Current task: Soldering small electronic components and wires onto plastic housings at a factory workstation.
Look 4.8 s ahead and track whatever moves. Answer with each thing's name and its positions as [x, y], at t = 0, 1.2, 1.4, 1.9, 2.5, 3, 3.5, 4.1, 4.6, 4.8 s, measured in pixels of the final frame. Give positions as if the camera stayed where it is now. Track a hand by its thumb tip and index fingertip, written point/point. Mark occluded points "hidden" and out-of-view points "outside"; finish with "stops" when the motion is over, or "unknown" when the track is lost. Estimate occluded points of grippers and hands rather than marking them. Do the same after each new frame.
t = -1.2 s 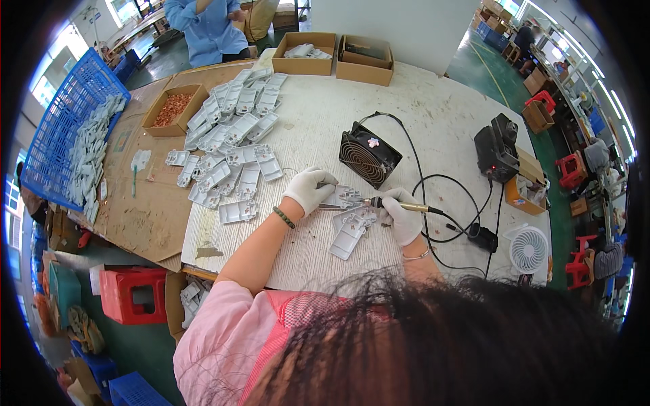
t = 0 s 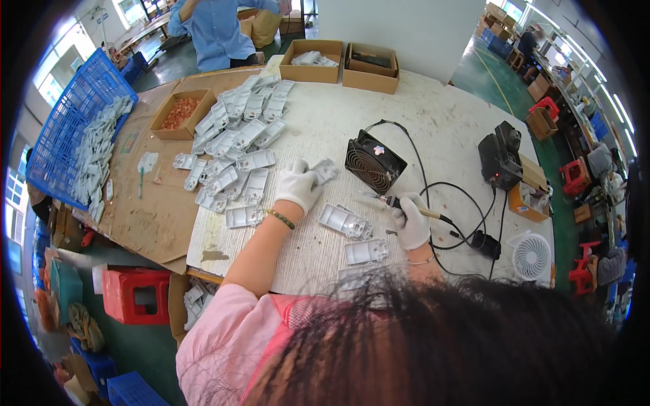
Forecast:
grey plastic housing: [323, 173] [347, 196] [348, 196] [349, 196] [344, 196] [344, 196] hidden hidden hidden hidden
grey plastic housing: [256, 160] [256, 160] [256, 160] [256, 160] [250, 161] [261, 156] [345, 196] stops
left hand: [318, 188]/[312, 183] [332, 202]/[330, 198] [332, 202]/[329, 198] [333, 202]/[329, 198] [267, 160]/[266, 144] [278, 157]/[275, 147] [330, 185]/[324, 181] stops
right hand: [405, 198]/[400, 201] [394, 200]/[391, 202] [395, 201]/[392, 202] [393, 202]/[390, 204] [400, 197]/[397, 200] [400, 200]/[397, 201] [401, 198]/[396, 201] [392, 201]/[388, 202] stops

